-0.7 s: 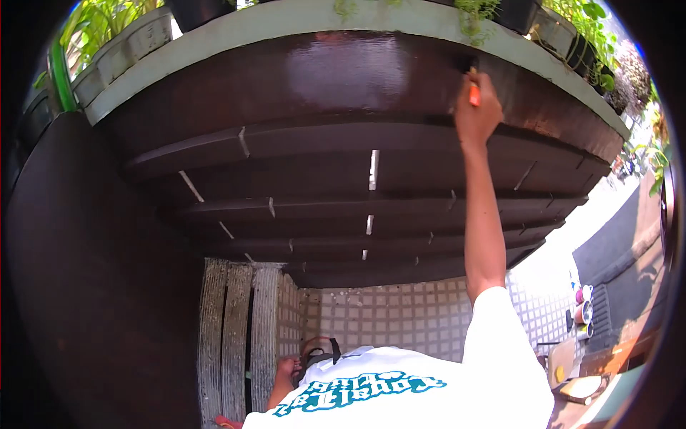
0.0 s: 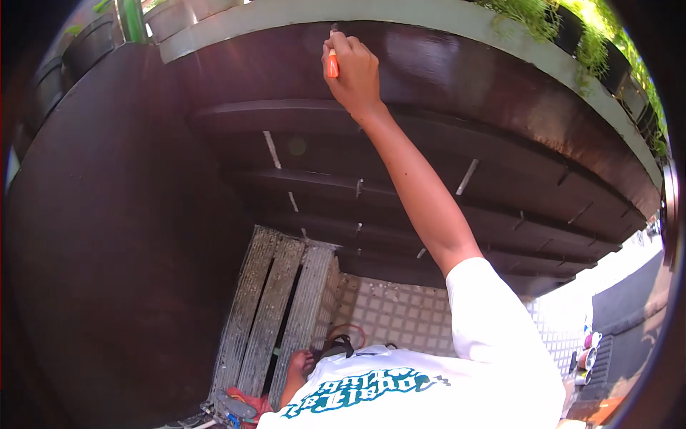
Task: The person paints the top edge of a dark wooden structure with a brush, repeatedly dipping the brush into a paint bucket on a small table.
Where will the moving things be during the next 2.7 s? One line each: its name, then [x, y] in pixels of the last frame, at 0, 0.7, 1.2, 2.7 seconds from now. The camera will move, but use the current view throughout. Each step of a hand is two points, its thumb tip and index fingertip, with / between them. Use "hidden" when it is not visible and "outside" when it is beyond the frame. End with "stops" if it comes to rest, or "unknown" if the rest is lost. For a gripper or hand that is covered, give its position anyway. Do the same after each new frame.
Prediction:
paintbrush with orange handle: [333, 49] [360, 60] [494, 246] outside
left hand: [307, 351]/[311, 351] [271, 341]/[275, 342] [276, 338]/[275, 342] [457, 359]/[453, 359]
right hand: [328, 48]/[331, 42] [355, 57]/[359, 57] [499, 243]/[497, 241] outside

